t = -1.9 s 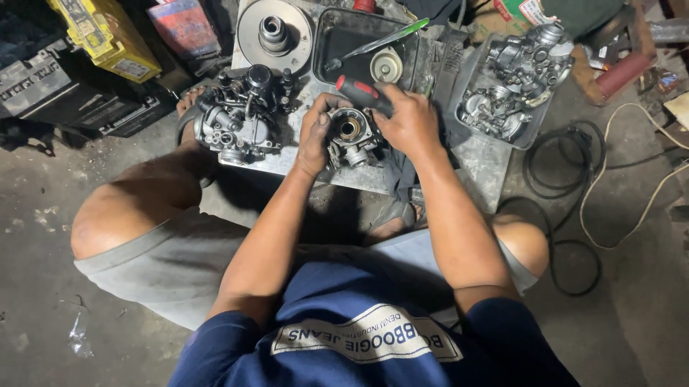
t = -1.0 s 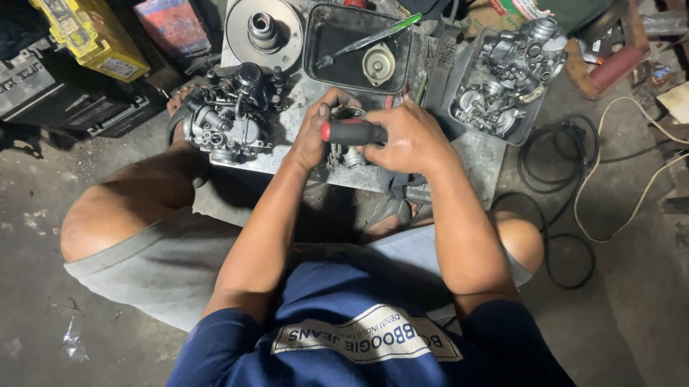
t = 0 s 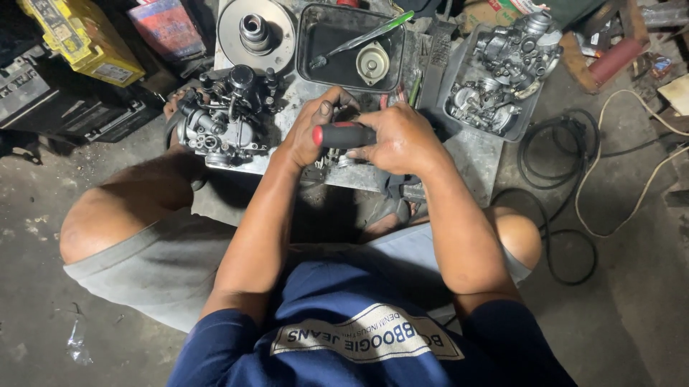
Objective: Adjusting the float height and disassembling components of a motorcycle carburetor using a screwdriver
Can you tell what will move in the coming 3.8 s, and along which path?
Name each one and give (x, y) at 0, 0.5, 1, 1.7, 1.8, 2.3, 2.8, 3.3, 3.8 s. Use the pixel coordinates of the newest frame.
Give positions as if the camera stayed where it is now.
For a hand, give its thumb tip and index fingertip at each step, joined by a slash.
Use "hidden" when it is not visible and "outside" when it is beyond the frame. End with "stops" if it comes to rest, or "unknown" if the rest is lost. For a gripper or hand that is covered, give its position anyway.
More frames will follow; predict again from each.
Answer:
red and black screwdriver: (360, 135) (361, 137) (363, 136) (380, 121) (378, 121) (365, 128) (366, 126) (385, 104) (374, 111)
small silver carburetor body: (340, 154) (339, 154) (341, 155) (343, 144) (344, 144) (341, 148) (334, 144) (334, 139) (328, 146)
left hand: (327, 99)/(358, 105) (329, 104)/(357, 105) (332, 106)/(355, 103) (329, 104)/(354, 101) (327, 108)/(353, 104) (327, 113)/(352, 96) (349, 158)/(332, 99) (345, 161)/(314, 105) (342, 169)/(310, 118)
right hand: (356, 155)/(358, 140) (354, 155)/(358, 133) (366, 143)/(364, 139) (363, 131)/(370, 130) (365, 133)/(374, 131) (361, 138)/(358, 134) (355, 138)/(356, 133) (367, 121)/(371, 123) (356, 133)/(361, 129)

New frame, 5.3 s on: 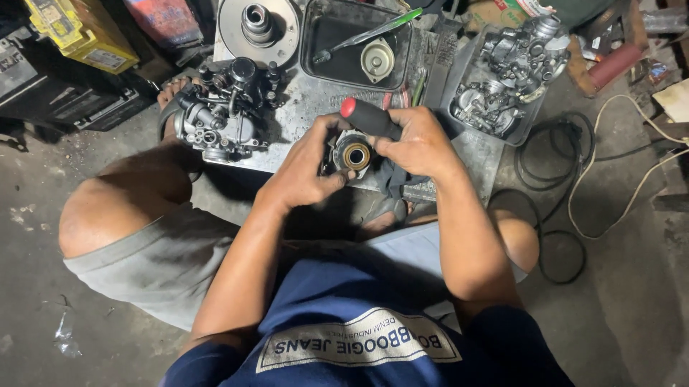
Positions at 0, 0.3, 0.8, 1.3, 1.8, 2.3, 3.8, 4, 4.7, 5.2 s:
red and black screwdriver: (380, 124) (380, 121) (382, 115) (381, 114) (383, 110) (382, 108) (382, 105) (379, 105) (378, 106) (373, 123)
carburetor slide with rubber diaphragm: (355, 156) (358, 151) (357, 144) (356, 149) (355, 147) (355, 147) (348, 142) (348, 144) (350, 144) (344, 142)
left hand: (351, 175)/(343, 124) (353, 170)/(341, 112) (363, 174)/(345, 103) (361, 178)/(348, 108) (359, 175)/(345, 107) (360, 175)/(345, 109) (361, 166)/(353, 121) (362, 168)/(357, 122) (363, 170)/(361, 126) (362, 166)/(353, 125)
right hand: (376, 143)/(375, 143) (379, 139)/(377, 137) (378, 139)/(383, 140) (371, 144)/(378, 141) (372, 137)/(381, 132) (376, 141)/(377, 133) (365, 132)/(374, 129) (367, 136)/(372, 129) (363, 138)/(373, 131) (367, 144)/(369, 138)

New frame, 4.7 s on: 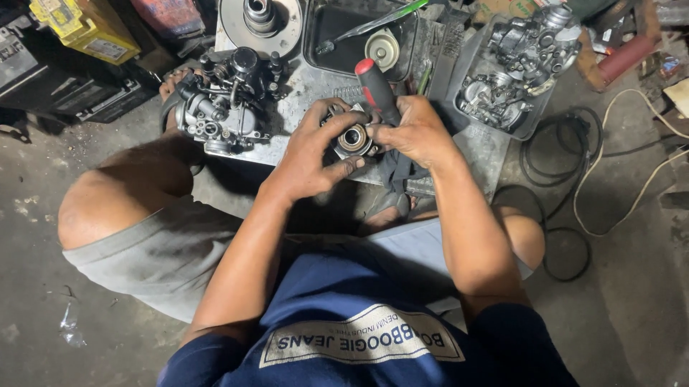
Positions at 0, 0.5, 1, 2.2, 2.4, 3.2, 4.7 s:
red and black screwdriver: (381, 99) (376, 115) (371, 115) (372, 119) (371, 118) (372, 114) (366, 117)
left hand: (365, 163)/(364, 119) (365, 159)/(356, 117) (366, 156)/(350, 112) (367, 162)/(354, 114) (366, 163)/(351, 112) (370, 162)/(348, 121) (365, 159)/(348, 101)
right hand: (366, 131)/(376, 124) (370, 138)/(372, 131) (366, 133)/(374, 130) (374, 143)/(377, 136) (372, 145)/(375, 126) (363, 135)/(371, 132) (351, 144)/(371, 124)

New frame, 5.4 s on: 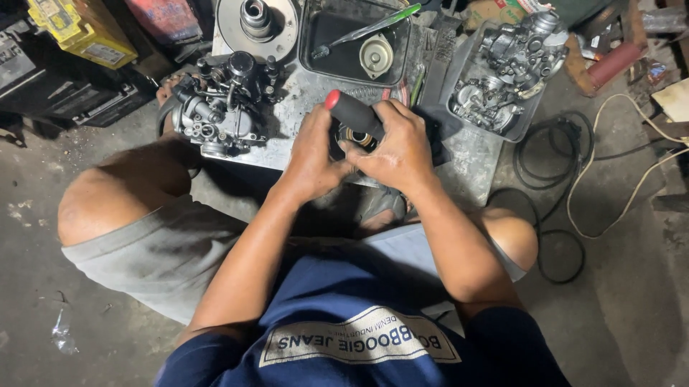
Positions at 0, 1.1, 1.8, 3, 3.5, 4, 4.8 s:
red and black screwdriver: (363, 118) (373, 112) (374, 109) (375, 109) (377, 108) (377, 107) (385, 99)
carburetor slide with rubber diaphragm: (360, 137) (356, 130) (353, 129) (348, 121) (350, 118) (350, 119) (355, 109)
left hand: (359, 159)/(343, 104) (338, 120)/(338, 119) (341, 126)/(335, 125) (335, 129)/(327, 131) (343, 134)/(332, 131) (341, 130)/(333, 132) (343, 119)/(340, 126)
right hand: (346, 144)/(368, 126) (356, 128)/(366, 123) (353, 120)/(362, 120) (365, 134)/(368, 130) (366, 129)/(370, 127) (367, 129)/(366, 126) (368, 119)/(369, 118)

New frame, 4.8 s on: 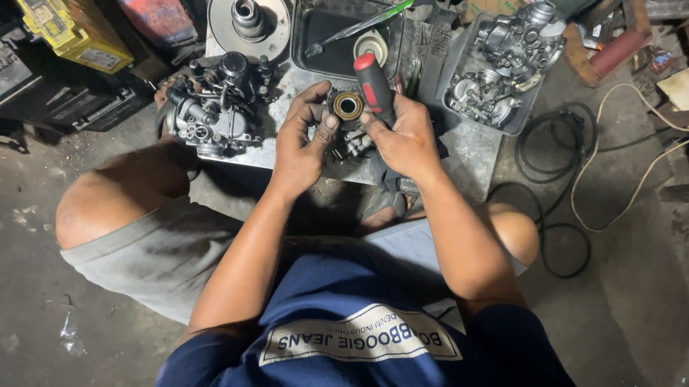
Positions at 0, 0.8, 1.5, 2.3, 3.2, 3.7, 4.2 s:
red and black screwdriver: (378, 95) (372, 102) (411, 69) (439, 60) (425, 73) (384, 99) (369, 106)
small silver carburetor body: (349, 137) (346, 138) (346, 126) (343, 127) (344, 139) (340, 133) (333, 124)
carburetor slide with rubber diaphragm: (348, 105) (348, 105) (373, 96) (403, 87) (391, 100) (408, 89) (408, 89)
left hand: (336, 116)/(334, 122) (340, 114)/(338, 126) (361, 140)/(334, 99) (339, 154)/(323, 122) (338, 160)/(322, 137) (336, 151)/(310, 128) (329, 138)/(298, 118)
right hand: (362, 116)/(363, 115) (360, 129)/(361, 85) (390, 87)/(392, 89) (418, 80)/(417, 73) (407, 86)/(407, 97) (371, 116)/(374, 122) (359, 123)/(361, 123)

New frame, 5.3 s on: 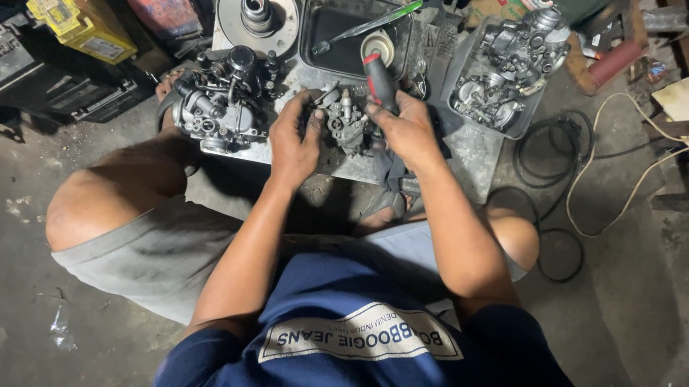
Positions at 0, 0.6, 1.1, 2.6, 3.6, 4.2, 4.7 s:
red and black screwdriver: (382, 88) (458, 62) (425, 67) (413, 77) (424, 78) stops
small silver carburetor body: (346, 121) (346, 113) (344, 110) stops
left hand: (317, 109)/(315, 92) (355, 131)/(326, 79) (359, 123)/(333, 78) (367, 120)/(335, 77) (359, 119)/(336, 81) (366, 118)/(338, 82) (367, 114)/(337, 84)
right hand: (370, 104)/(373, 102) (462, 66)/(447, 60) (428, 67)/(413, 66) (391, 87)/(398, 66) (481, 60)/(464, 62) (488, 61)/(467, 45) (484, 63)/(466, 57)

